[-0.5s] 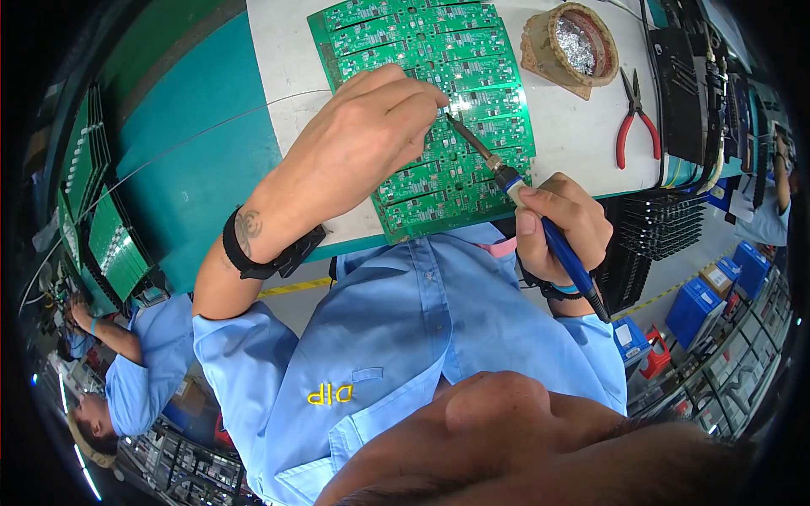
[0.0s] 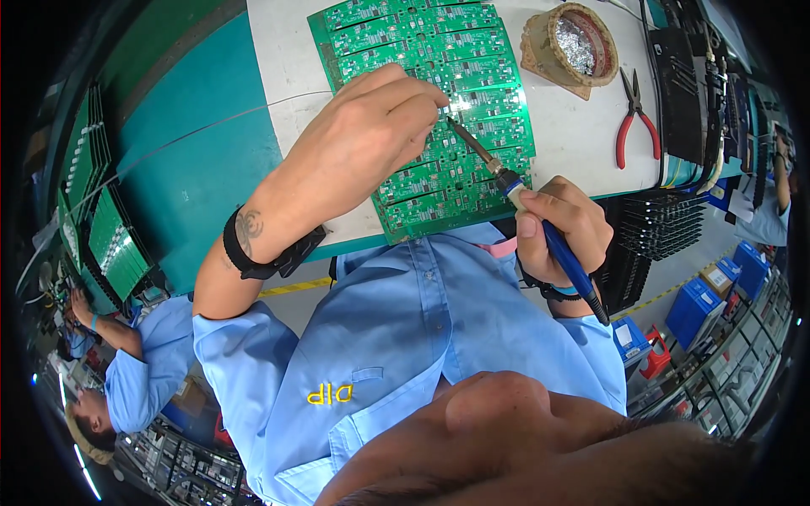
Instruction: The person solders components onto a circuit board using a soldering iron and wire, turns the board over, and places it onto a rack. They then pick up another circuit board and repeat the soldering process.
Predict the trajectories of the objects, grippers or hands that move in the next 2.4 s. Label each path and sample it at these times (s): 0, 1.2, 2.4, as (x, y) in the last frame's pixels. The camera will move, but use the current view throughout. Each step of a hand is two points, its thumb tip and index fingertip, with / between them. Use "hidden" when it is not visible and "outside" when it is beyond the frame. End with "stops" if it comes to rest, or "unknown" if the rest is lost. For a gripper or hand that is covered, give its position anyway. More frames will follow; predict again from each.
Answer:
blue-handled soldering iron: (526, 206) (531, 205) (565, 212)
thin silver solder wire: (234, 116) (229, 104) (199, 106)
left hand: (420, 133)/(423, 121) (420, 130)/(426, 117) (309, 72)/(309, 76)
right hand: (523, 206)/(531, 194) (532, 205)/(538, 189) (565, 213)/(572, 192)

